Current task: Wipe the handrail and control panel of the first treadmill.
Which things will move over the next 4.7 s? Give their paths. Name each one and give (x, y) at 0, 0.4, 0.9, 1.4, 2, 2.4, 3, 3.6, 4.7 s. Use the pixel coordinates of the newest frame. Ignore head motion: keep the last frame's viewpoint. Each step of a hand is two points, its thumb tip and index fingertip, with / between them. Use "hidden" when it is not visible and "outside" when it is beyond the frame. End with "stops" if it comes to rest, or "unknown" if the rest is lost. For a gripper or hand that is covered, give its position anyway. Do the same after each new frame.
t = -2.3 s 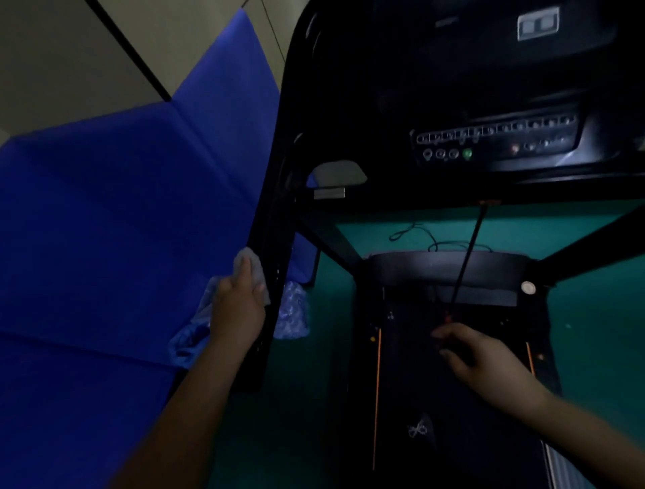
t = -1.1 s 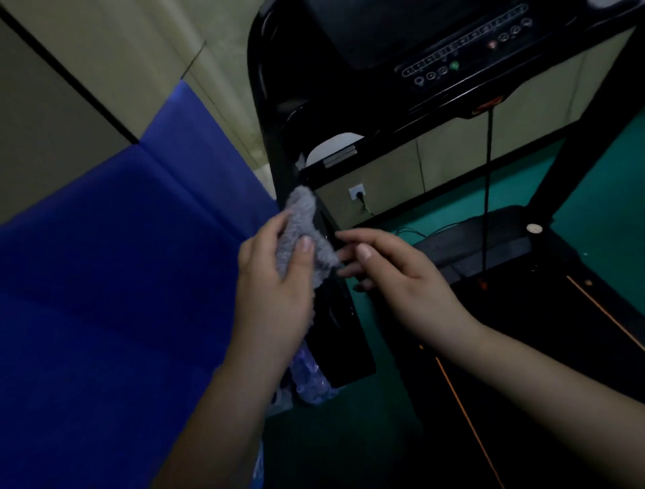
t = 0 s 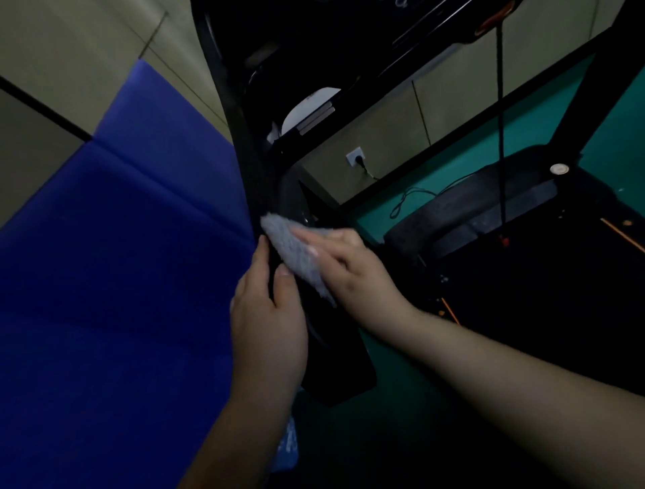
grey cleaning cloth: (296, 252) (324, 259) (303, 214) (292, 167) (304, 192) (321, 224) (370, 365) outside (267, 336)
left hand: (282, 255)/(270, 223) (311, 263)/(267, 222) (314, 259)/(269, 218) (309, 262)/(269, 219) (305, 262)/(267, 219) (306, 264)/(265, 224) (305, 267)/(259, 230) (268, 439)/(263, 408) (257, 372)/(275, 297)
right hand: (309, 249)/(294, 227) (331, 285)/(319, 250) (308, 219)/(299, 208) (294, 168)/(290, 167) (310, 187)/(296, 188) (322, 223)/(309, 229) (377, 366)/(351, 356) outside/(399, 476) (301, 329)/(290, 307)

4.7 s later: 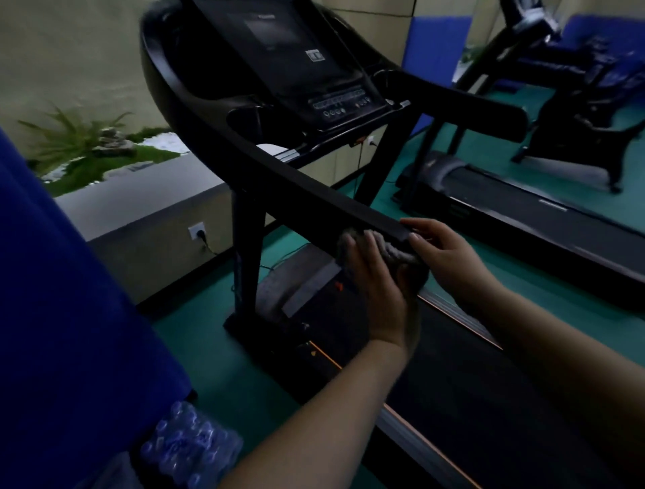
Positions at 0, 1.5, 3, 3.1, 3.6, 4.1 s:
grey cleaning cloth: (381, 250) (300, 211) (208, 134) (241, 169) (236, 175) (325, 244)
left hand: (403, 257)/(367, 232) (311, 217)/(296, 212) (203, 135)/(200, 140) (242, 171)/(230, 169) (240, 179)/(232, 178) (327, 239)/(327, 235)
right hand: (405, 236)/(398, 222) (332, 210)/(330, 184) (301, 198)/(297, 174) (301, 199)/(297, 173) (304, 199)/(302, 175) (374, 225)/(362, 208)

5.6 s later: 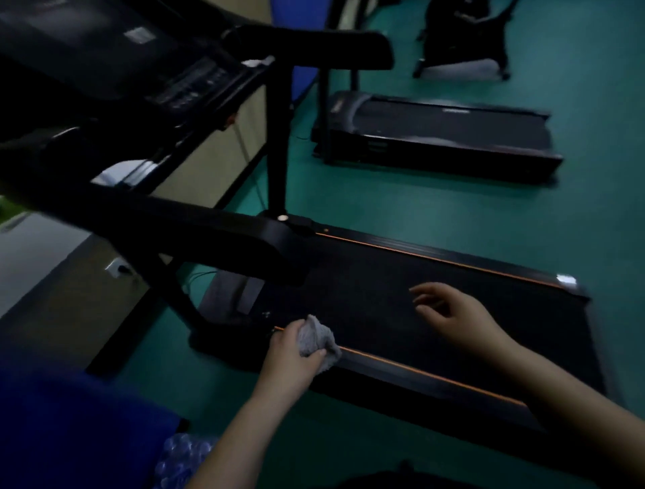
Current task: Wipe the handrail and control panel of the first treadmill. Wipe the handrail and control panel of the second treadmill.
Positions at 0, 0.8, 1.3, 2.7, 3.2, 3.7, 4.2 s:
grey cleaning cloth: (317, 342) (596, 422) outside outside outside outside (630, 76)
left hand: (328, 352)/(315, 326) (603, 438)/(594, 396) outside outside outside outside (636, 74)/(619, 74)
right hand: (415, 311)/(408, 295) outside outside outside outside outside outside

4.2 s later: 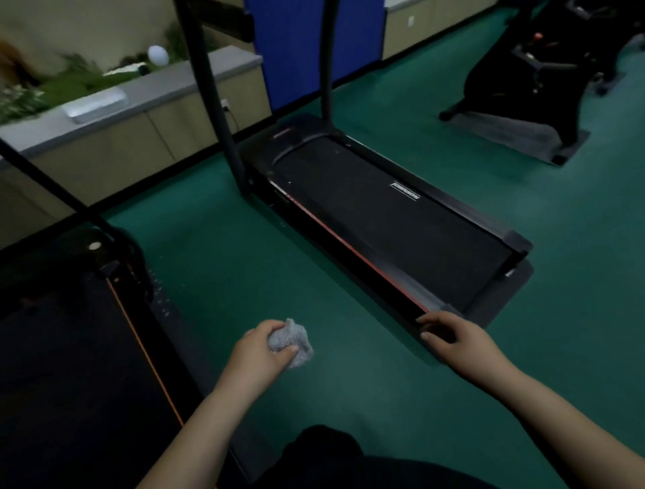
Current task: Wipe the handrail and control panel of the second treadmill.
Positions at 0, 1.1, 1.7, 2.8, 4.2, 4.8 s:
grey cleaning cloth: (290, 342) (256, 152) (233, 104) outside (222, 2) (207, 0)
left hand: (296, 346)/(287, 324) (258, 150)/(251, 145) (235, 102)/(228, 98) outside/(231, 4) outside/(233, 5) (212, 6)/outside
right hand: (420, 337)/(416, 325) (315, 124)/(312, 119) (269, 54)/(267, 48) (243, 6)/(250, 12) (236, 2)/(248, 10) (242, 12)/(247, 10)

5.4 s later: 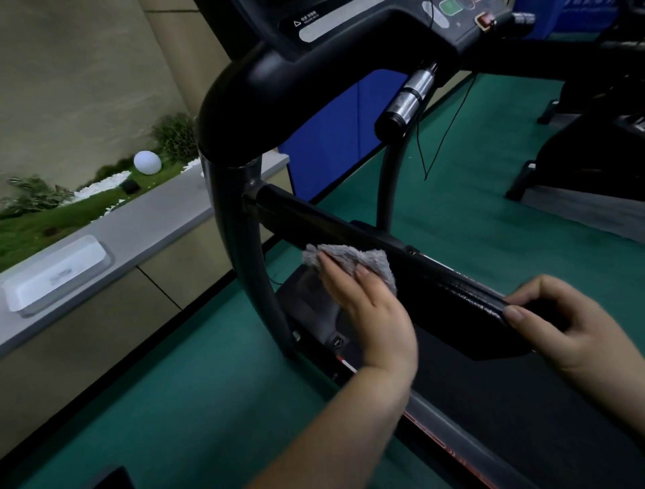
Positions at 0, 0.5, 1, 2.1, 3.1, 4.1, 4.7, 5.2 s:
grey cleaning cloth: (352, 266) (346, 265) (321, 245) (616, 423) (385, 251) (313, 218) (346, 235) (443, 316)
left hand: (356, 265)/(317, 250) (346, 267)/(317, 259) (319, 247)/(292, 241) outside/(600, 377) (460, 276)/(402, 259) (467, 270)/(399, 244) (477, 264)/(400, 239) (466, 272)/(398, 247)
right hand: (498, 313)/(504, 308) (503, 321)/(507, 311) (500, 313)/(513, 313) (611, 386)/(565, 409) (396, 243)/(366, 247) (314, 195)/(292, 218) (333, 228)/(345, 235) (414, 282)/(423, 313)

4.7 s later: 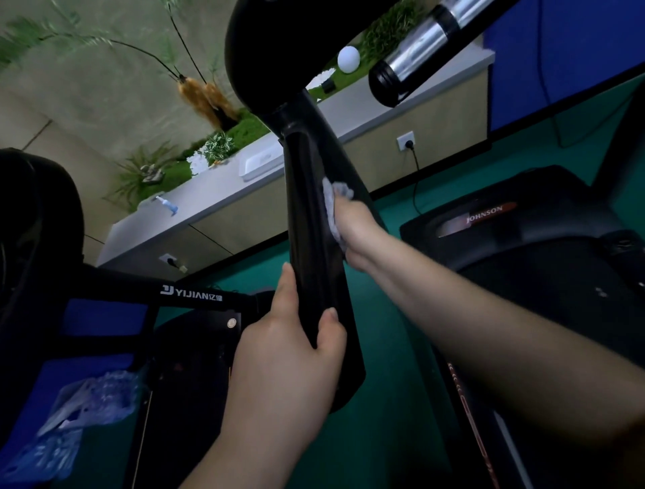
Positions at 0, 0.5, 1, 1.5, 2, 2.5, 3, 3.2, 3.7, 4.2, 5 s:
grey cleaning cloth: (336, 207) (369, 335) outside (395, 63) (405, 52) (435, 31) (407, 52) (425, 45) (394, 68) outside outside
left hand: (333, 306)/(286, 241) (324, 307)/(281, 248) (335, 239)/(289, 196) (324, 248)/(285, 198) (325, 251)/(287, 200) (328, 249)/(284, 202) (331, 251)/(281, 202) (330, 250)/(282, 201) (329, 251)/(280, 200) (313, 120)/(314, 83) outside
right hand: (330, 195)/(324, 208) (357, 287)/(348, 319) outside (349, 91)/(371, 74) (369, 60)/(399, 50) (394, 63)/(401, 42) (371, 102)/(385, 82) (412, 98)/(380, 69) (374, 108)/(350, 95) outside outside

